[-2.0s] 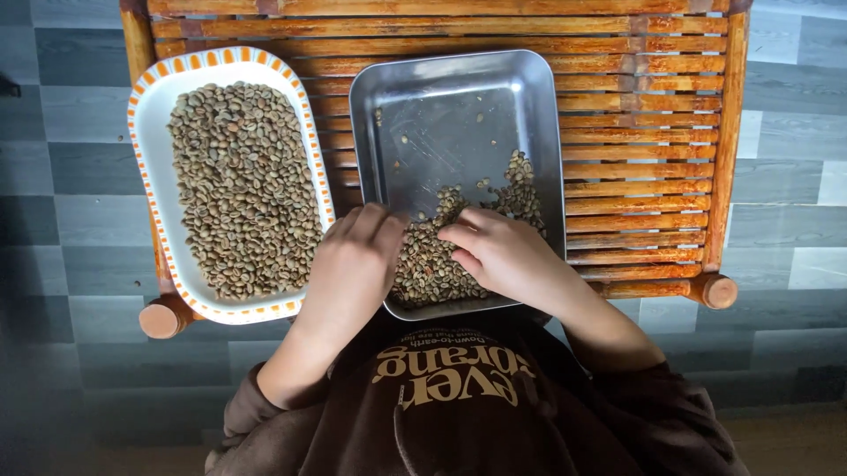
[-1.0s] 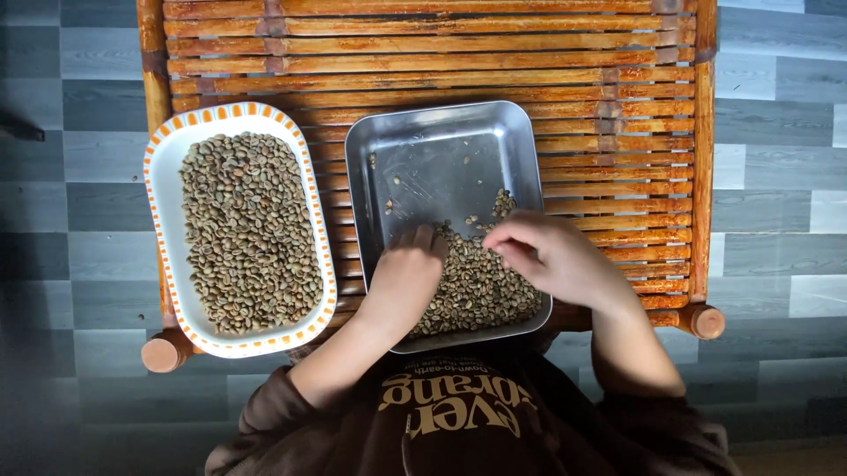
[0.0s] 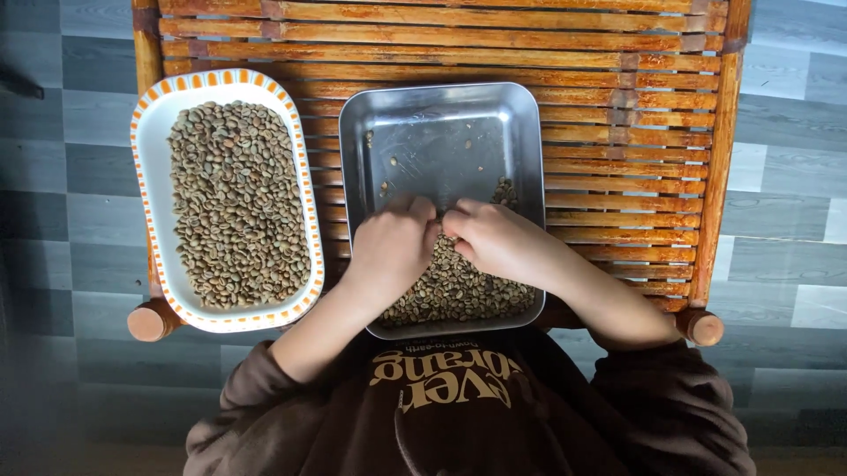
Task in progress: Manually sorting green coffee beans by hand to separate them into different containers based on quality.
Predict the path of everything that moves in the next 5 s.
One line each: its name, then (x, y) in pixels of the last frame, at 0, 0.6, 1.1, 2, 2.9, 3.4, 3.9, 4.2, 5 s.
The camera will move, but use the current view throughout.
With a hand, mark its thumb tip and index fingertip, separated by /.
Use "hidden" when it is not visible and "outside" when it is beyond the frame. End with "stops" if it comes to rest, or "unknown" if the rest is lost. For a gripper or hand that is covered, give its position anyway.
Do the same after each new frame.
left hand: (432, 227)/(427, 220) (415, 230)/(409, 226) (414, 212)/(422, 205) (422, 227)/(421, 238) (233, 233)/(248, 216) (435, 252)/(437, 244) (440, 259)/(446, 257) (411, 254)/(418, 248) (471, 241)/(476, 237)
right hand: (463, 245)/(460, 239) (460, 243)/(456, 243) (486, 230)/(481, 232) (510, 186)/(489, 196) (497, 203)/(487, 203) (513, 218)/(486, 215) (491, 242)/(475, 230) (482, 231)/(478, 232) (510, 227)/(503, 228)

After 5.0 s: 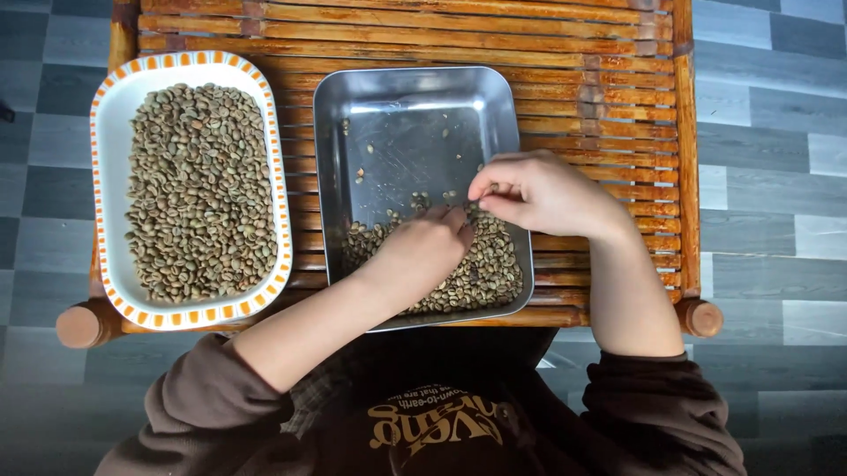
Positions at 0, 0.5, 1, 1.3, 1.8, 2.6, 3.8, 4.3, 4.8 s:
left hand: (451, 232)/(457, 229) (390, 207)/(417, 191) (437, 224)/(431, 219) (423, 221)/(424, 228) (391, 181)/(425, 190) (395, 176)/(434, 187) (227, 183)/(233, 162) (242, 185)/(241, 179) (288, 219)/(304, 213)
right hand: (487, 201)/(481, 203) (482, 201)/(484, 205) (475, 205)/(480, 199) (476, 205)/(479, 197) (469, 200)/(473, 186) (443, 216)/(432, 211) (477, 163)/(466, 163) (476, 165)/(465, 166) (454, 186)/(441, 187)

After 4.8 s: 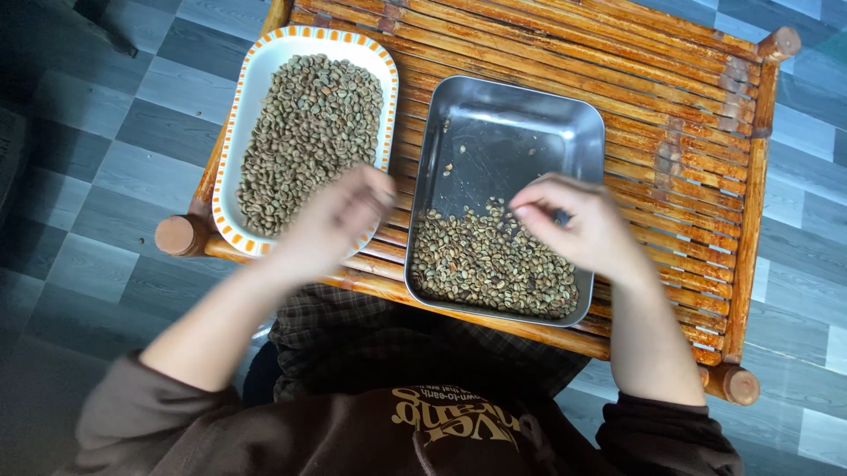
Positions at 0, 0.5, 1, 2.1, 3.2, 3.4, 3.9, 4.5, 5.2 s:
left hand: (379, 204)/(393, 203) (464, 229)/(473, 220) (466, 221)/(474, 222) (437, 276)/(445, 271) (464, 239)/(469, 239) (476, 233)/(480, 235) (466, 242)/(464, 239) (402, 227)/(432, 230) (452, 224)/(493, 225)
right hand: (524, 209)/(512, 208) (484, 229)/(476, 228) (484, 229)/(473, 222) (528, 224)/(516, 216) (513, 239)/(507, 243) (536, 220)/(524, 221) (531, 233)/(519, 237) (511, 247)/(502, 244) (505, 242)/(488, 245)

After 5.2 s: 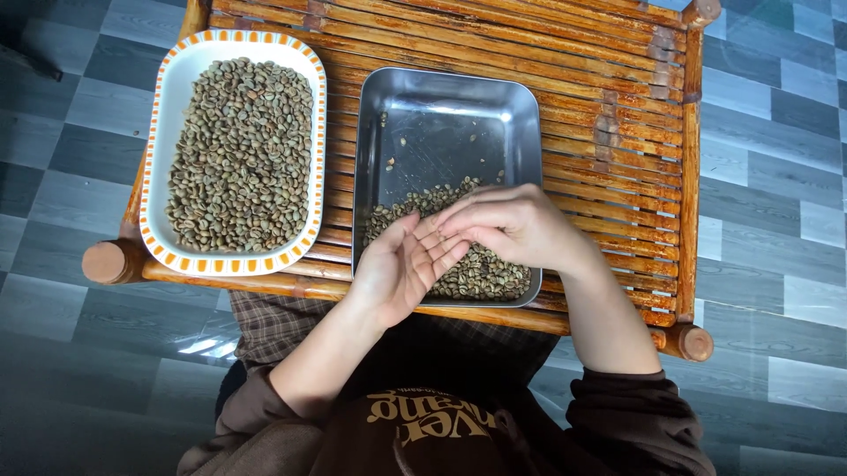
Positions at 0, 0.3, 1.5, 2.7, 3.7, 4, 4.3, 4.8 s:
left hand: (412, 213)/(454, 211) (415, 216)/(454, 212) (402, 204)/(441, 198) (411, 231)/(416, 230) (449, 224)/(440, 226) (408, 198)/(422, 211) (430, 222)/(437, 219) (430, 249)/(436, 240)
right hand: (464, 226)/(446, 232) (463, 222)/(448, 226) (494, 196)/(464, 180) (488, 192)/(474, 196) (495, 242)/(485, 243) (483, 222)/(471, 228) (470, 244)/(462, 243) (495, 194)/(486, 199)

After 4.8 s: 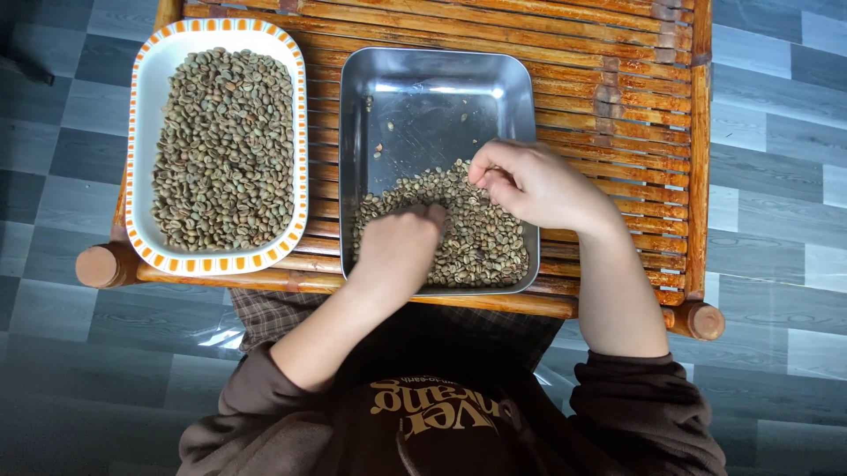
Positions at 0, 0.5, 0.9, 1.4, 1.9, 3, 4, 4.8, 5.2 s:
left hand: (424, 237)/(431, 226) (411, 203)/(406, 200) (430, 209)/(433, 209) (413, 204)/(418, 202) (402, 189)/(405, 188) (404, 138)/(451, 166) (315, 176)/(321, 157) (386, 199)/(391, 190) (395, 230)/(397, 228)
right hand: (487, 177)/(478, 182) (472, 209)/(466, 207) (478, 198)/(471, 201) (491, 186)/(478, 190) (463, 226)/(459, 221) (488, 151)/(439, 139) (465, 183)/(450, 178) (429, 214)/(431, 212) (430, 213)/(426, 214)

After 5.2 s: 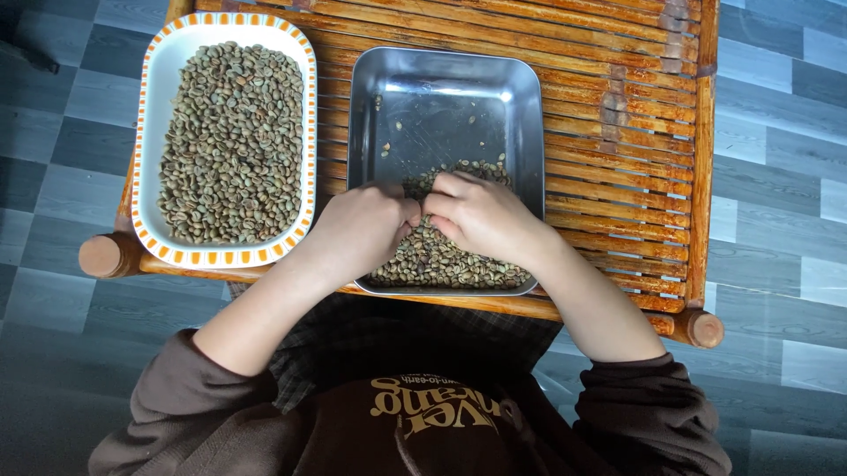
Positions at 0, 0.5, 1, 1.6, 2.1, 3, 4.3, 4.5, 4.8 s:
left hand: (402, 231)/(404, 230) (406, 211)/(414, 209) (422, 207)/(429, 207) (427, 223)/(434, 222) (424, 212)/(422, 213) (392, 193)/(406, 197) (418, 211)/(423, 215) (415, 209)/(424, 209) (433, 198)/(448, 201)
right hand: (437, 215)/(433, 216) (461, 195)/(449, 195) (471, 204)/(463, 208) (493, 224)/(487, 229) (483, 241)/(477, 241) (428, 246)/(427, 246) (477, 208)/(470, 210) (476, 211)/(470, 212) (497, 172)/(482, 170)

